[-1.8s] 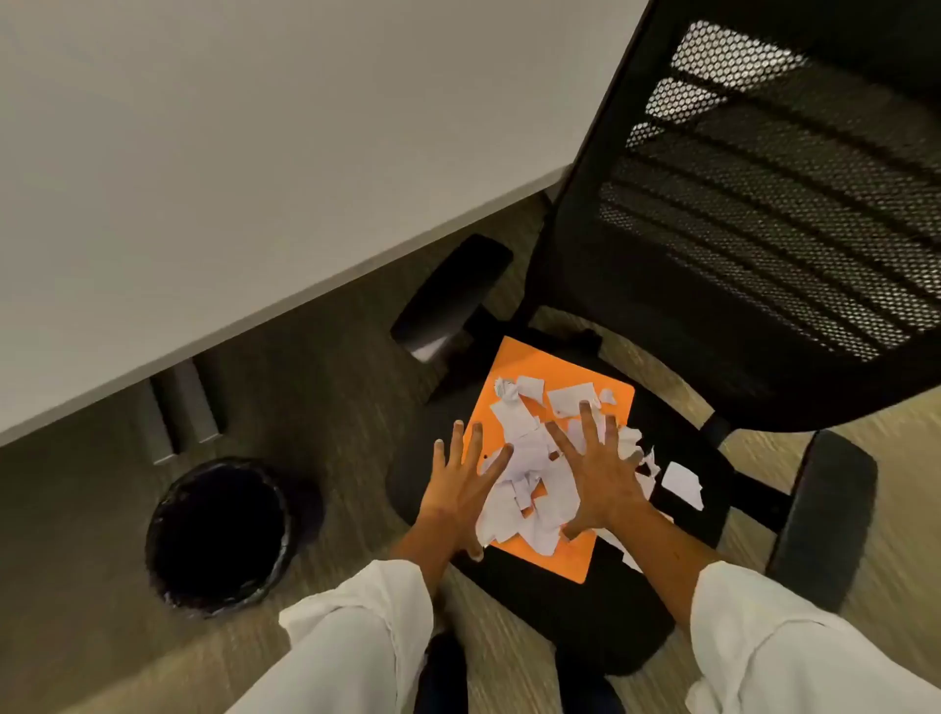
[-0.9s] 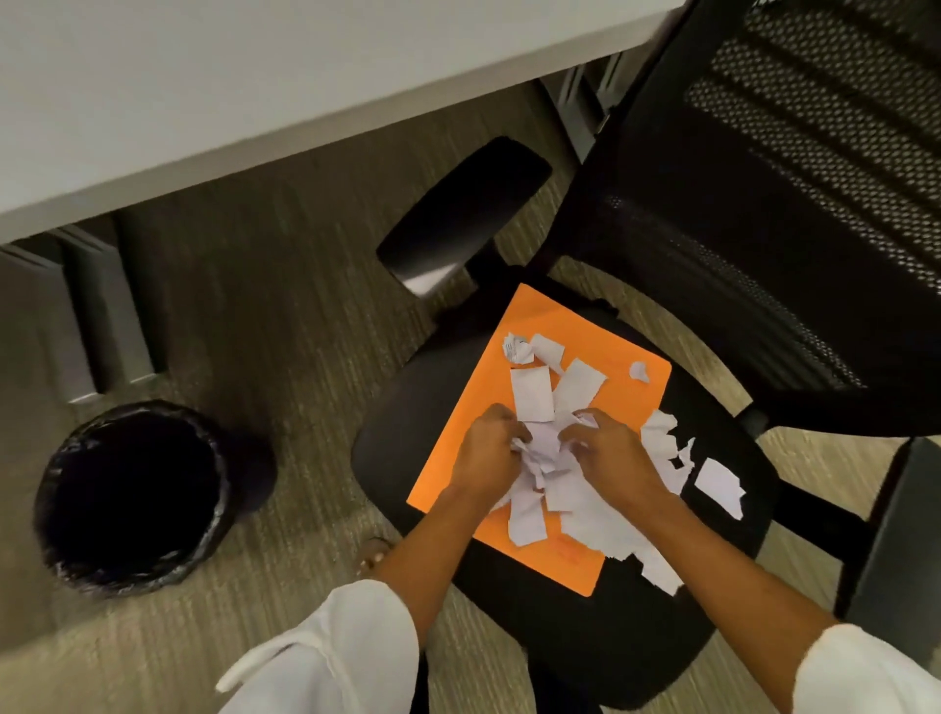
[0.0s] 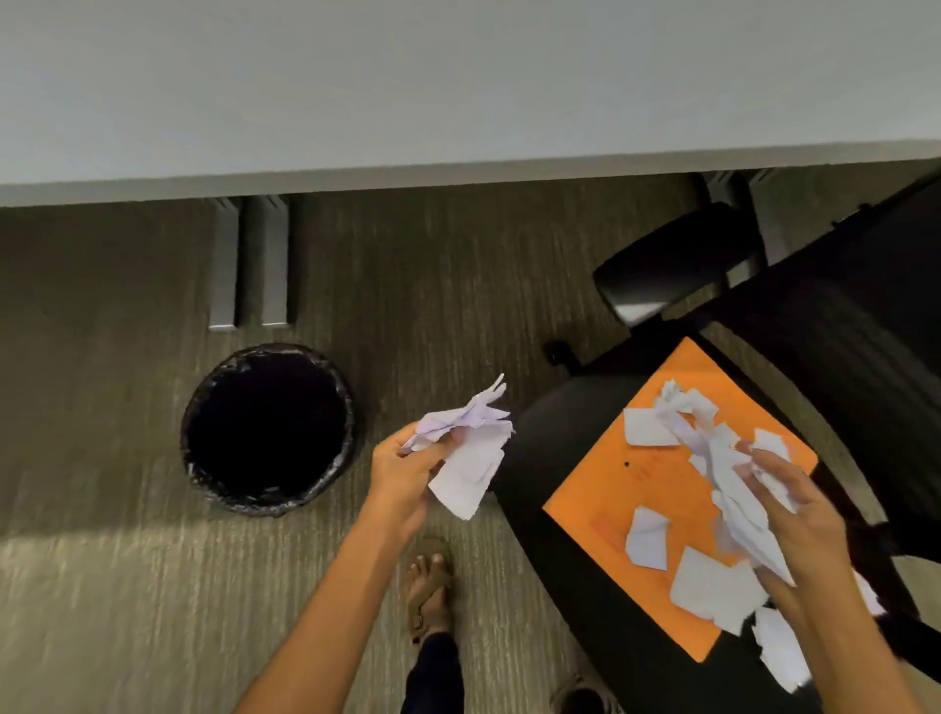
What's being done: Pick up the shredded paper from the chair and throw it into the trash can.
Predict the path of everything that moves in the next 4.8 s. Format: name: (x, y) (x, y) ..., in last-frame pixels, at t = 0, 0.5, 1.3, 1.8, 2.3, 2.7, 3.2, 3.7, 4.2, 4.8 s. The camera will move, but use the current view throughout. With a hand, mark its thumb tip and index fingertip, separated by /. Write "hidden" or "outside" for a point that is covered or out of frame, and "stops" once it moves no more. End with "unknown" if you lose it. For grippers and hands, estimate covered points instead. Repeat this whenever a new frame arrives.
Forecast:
bunch of torn white paper: (466, 446) (246, 433) (213, 445) hidden hidden hidden hidden hidden hidden hidden
bunch of torn white paper: (743, 493) (428, 407) (258, 424) (249, 430) hidden hidden hidden hidden hidden hidden
bunch of torn white paper: (728, 592) (728, 592) (728, 592) (728, 592) (728, 592) (728, 592) (712, 581) (708, 583) stops
left hand: (459, 435)/(457, 418) (239, 432)/(236, 418) (142, 437)/(184, 446) (234, 423)/(255, 437) (534, 413)/(520, 408) (646, 555)/(638, 463) (646, 542)/(654, 521) (695, 585)/(704, 570) (702, 583)/(703, 568) (753, 586)/(738, 560)
right hand: (746, 476)/(749, 456) (423, 391)/(423, 374) (265, 401)/(272, 395) (367, 400)/(373, 406) (578, 381)/(585, 384) (746, 541)/(797, 526) (773, 622)/(810, 607) (743, 590)/(757, 580) (735, 581)/(756, 582) (734, 596)/(744, 582)

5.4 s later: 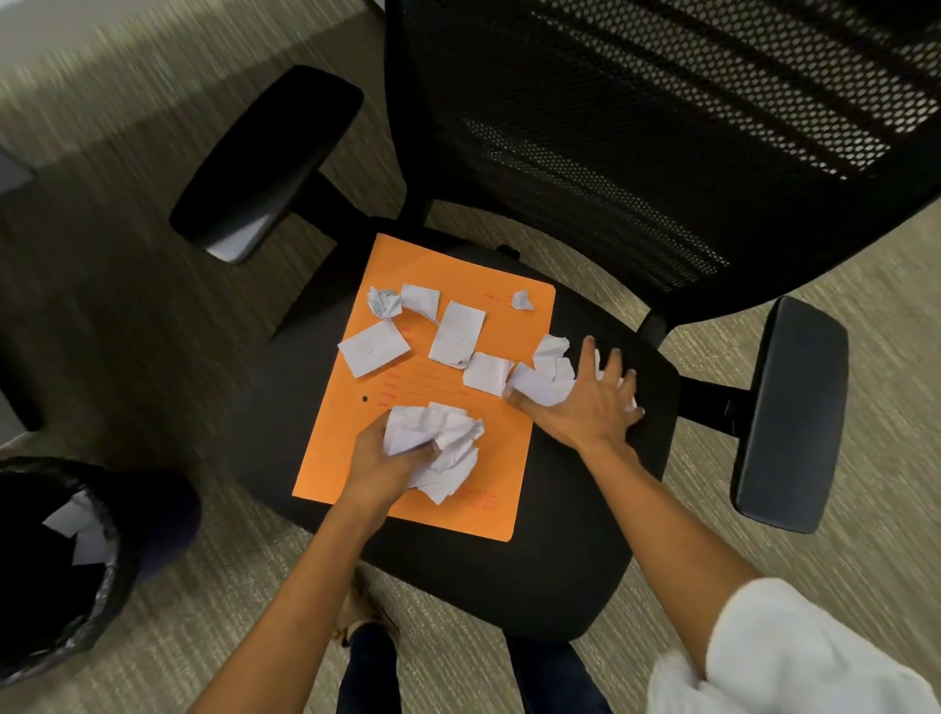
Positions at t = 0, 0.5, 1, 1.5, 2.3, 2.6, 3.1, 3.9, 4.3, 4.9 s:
bunch of torn white paper: (437, 446) (420, 431) (361, 427) (165, 492) outside outside hidden hidden hidden hidden
left hand: (441, 441)/(425, 414) (422, 428)/(414, 415) (360, 432)/(352, 412) (154, 495)/(144, 475) outside outside outside (288, 384)/(278, 383) (376, 364)/(363, 338) (377, 347)/(364, 313)
right hand: (507, 395)/(590, 340) (548, 390)/(547, 377) (358, 426)/(358, 414) (140, 482)/(155, 474) outside outside (20, 510)/(63, 456) (409, 374)/(417, 355) (480, 383)/(492, 365) (462, 347)/(482, 302)

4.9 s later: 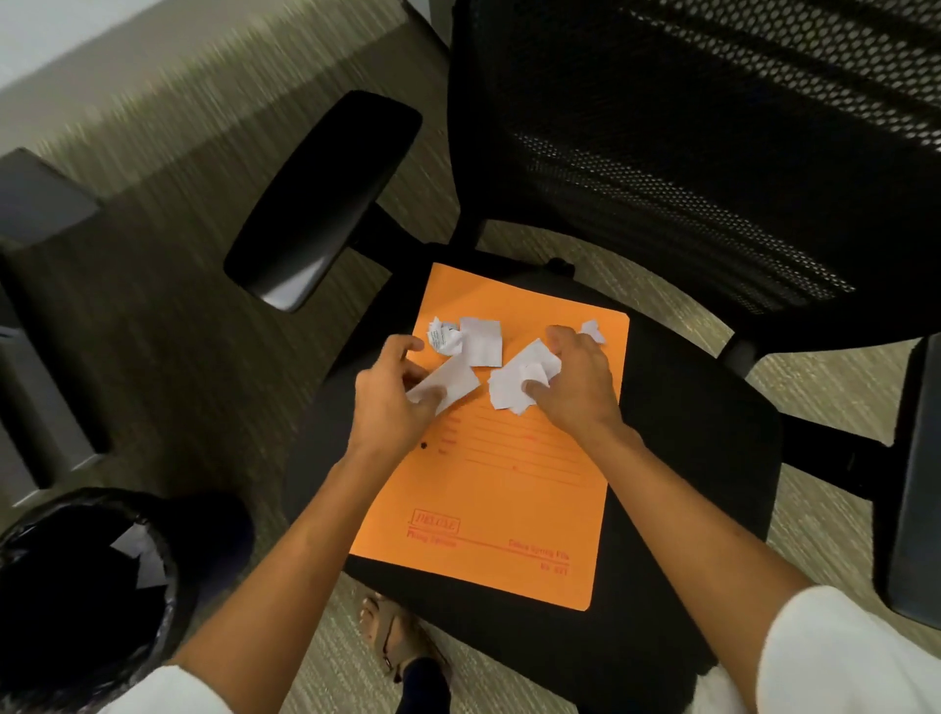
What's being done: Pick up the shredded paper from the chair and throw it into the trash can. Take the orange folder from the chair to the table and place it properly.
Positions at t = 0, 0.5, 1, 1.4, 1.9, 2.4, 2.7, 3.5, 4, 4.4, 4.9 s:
small bunch of white paper scraps: (488, 371) (526, 384) (512, 380) (441, 392) (265, 498) (70, 595) outside (9, 627) hidden hidden hidden
orange folder: (497, 431) (497, 431) (497, 431) (497, 431) (497, 431) (497, 431) (497, 431) (497, 431) (497, 431) (510, 418) (528, 413)
left hand: (437, 389)/(423, 352) (485, 357)/(485, 349) (481, 383)/(450, 351) (411, 420)/(401, 407) (230, 499)/(252, 479) (84, 579)/(91, 555) outside outside/(62, 641) (216, 510)/(222, 510) (401, 483)/(368, 457) (416, 490)/(423, 478)
right hand: (526, 384)/(547, 333) (575, 391)/(577, 382) (577, 352)/(573, 356) (478, 377)/(492, 352) (261, 496)/(288, 453) (29, 602)/(90, 548) outside (84, 549)/(137, 543) (255, 456)/(270, 446) (450, 435)/(467, 427) (539, 477)/(604, 443)

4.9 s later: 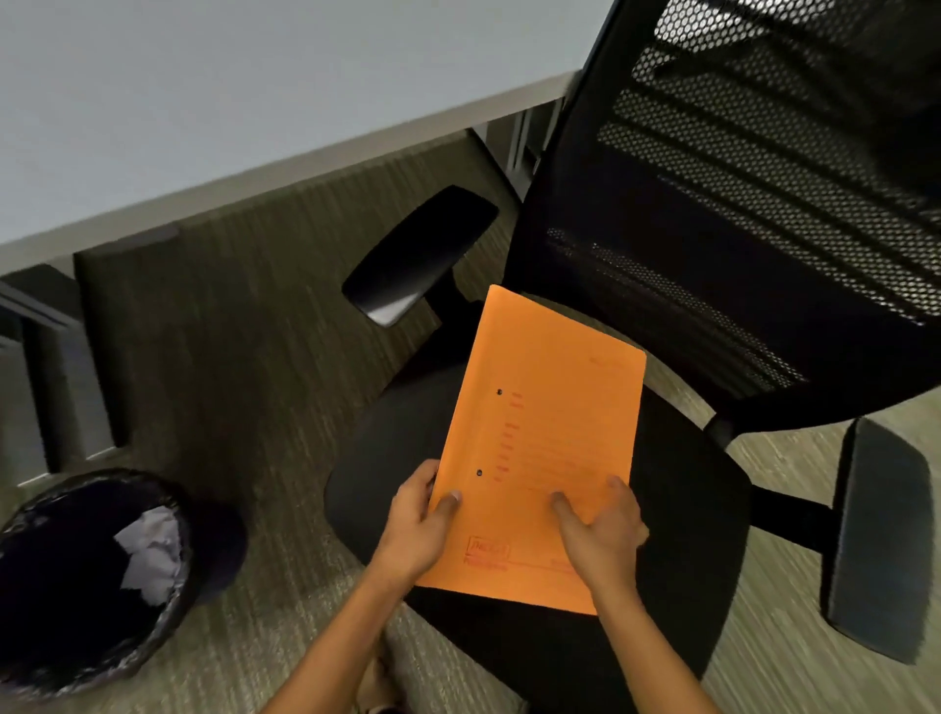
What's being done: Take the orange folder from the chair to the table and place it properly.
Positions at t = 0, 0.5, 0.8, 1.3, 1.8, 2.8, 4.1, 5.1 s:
orange folder: (541, 449) (464, 382) (322, 339) outside outside outside outside outside
left hand: (455, 485)/(463, 475) (330, 463)/(334, 452) (69, 466)/(11, 429) unknown
right hand: (555, 491)/(609, 474) (591, 421)/(593, 410) (475, 345)/(530, 289) outside unknown

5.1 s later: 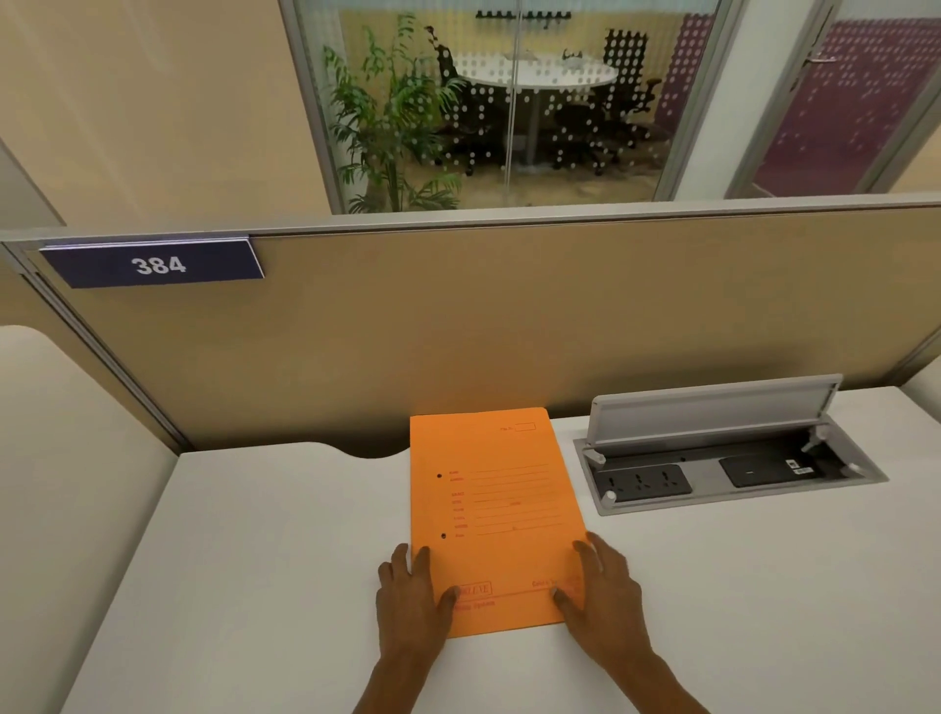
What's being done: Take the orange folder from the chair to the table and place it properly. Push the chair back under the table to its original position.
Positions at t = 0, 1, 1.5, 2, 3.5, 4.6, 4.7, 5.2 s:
left hand: (458, 580)/(423, 542) (480, 585)/(435, 528) outside/(635, 613) outside unknown
right hand: (551, 583)/(579, 539) (573, 588)/(592, 530) outside/(813, 669) outside unknown

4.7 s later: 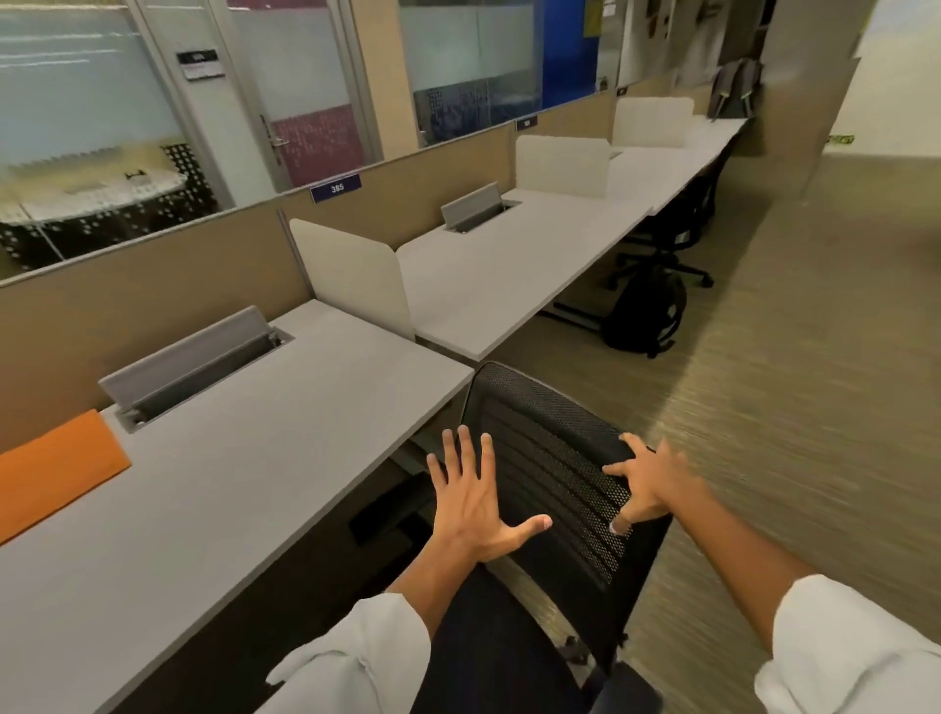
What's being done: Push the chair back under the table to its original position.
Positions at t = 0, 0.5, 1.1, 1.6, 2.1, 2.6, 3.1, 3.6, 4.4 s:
black mesh office chair: (541, 537) (562, 598) (574, 694) outside outside outside (477, 707) (389, 659) (342, 595)
left hand: (550, 515)/(479, 430) (614, 550)/(526, 464) outside/(614, 611) outside outside outside outside outside (290, 632)/(251, 654)
right hand: (610, 534)/(601, 469) (692, 542)/(650, 476) (774, 707)/(714, 649) outside outside/(673, 657) outside/(651, 687) (538, 679)/(520, 627) (420, 622)/(423, 587) (335, 545)/(358, 528)

